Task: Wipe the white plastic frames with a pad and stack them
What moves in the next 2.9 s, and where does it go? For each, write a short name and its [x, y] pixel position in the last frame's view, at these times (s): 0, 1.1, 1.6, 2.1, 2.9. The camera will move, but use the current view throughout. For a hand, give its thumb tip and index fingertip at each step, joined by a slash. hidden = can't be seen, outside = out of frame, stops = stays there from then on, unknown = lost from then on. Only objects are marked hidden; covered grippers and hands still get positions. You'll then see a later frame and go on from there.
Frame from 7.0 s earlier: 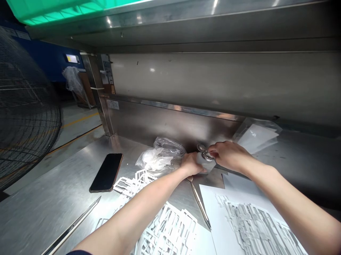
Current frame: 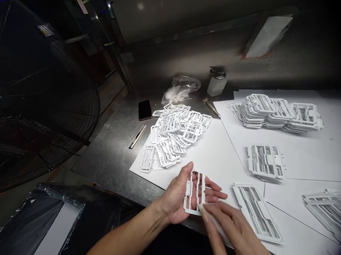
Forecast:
white wiping pad: hidden hidden [276, 238] [286, 253] outside
white plastic frame: [194, 193] [217, 184] [215, 200] [219, 210] [208, 194]
white plastic frame: [256, 211] [258, 220] [234, 240] [219, 246] [221, 239]
left hand: [189, 162]/[213, 184] [251, 206]/[234, 187] [238, 222]/[234, 208] [226, 230]/[229, 222] [230, 221]/[224, 207]

